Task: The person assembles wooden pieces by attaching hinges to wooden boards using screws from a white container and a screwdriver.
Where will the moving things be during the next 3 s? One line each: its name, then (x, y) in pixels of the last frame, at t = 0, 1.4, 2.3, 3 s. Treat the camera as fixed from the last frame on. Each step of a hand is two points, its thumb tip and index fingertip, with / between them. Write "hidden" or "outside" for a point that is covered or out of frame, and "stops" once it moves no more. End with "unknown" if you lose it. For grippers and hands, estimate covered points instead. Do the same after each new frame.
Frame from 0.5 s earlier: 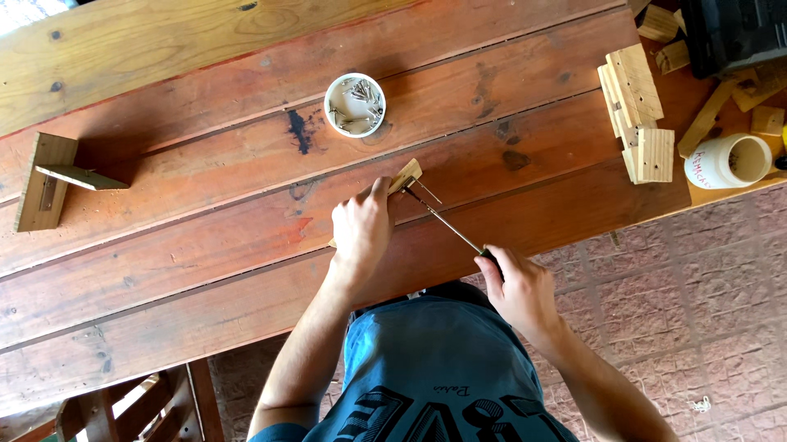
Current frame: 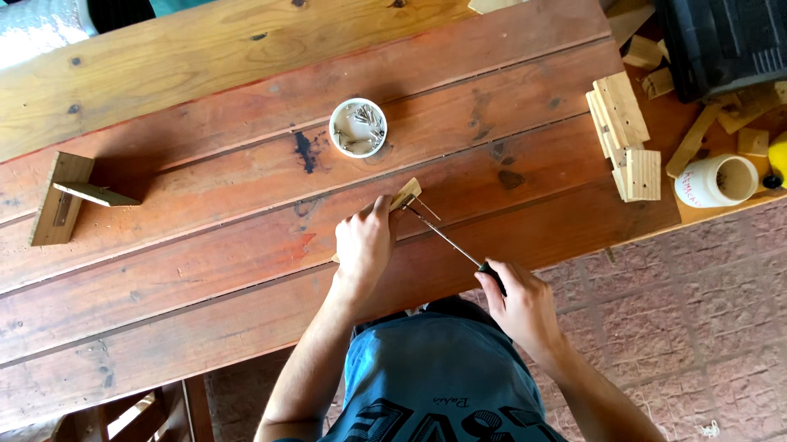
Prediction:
black-handled screwdriver: (459, 250) (459, 250) (477, 265) (589, 192)
small wooden board with hinge: (384, 215) (381, 214) (390, 208) (476, 219)
left hand: (391, 215)/(387, 203) (380, 216)/(383, 208) (404, 205)/(393, 196) (490, 209)/(479, 201)
right hand: (477, 275)/(485, 265) (477, 277)/(491, 269) (500, 288)/(507, 279) (593, 223)/(606, 219)

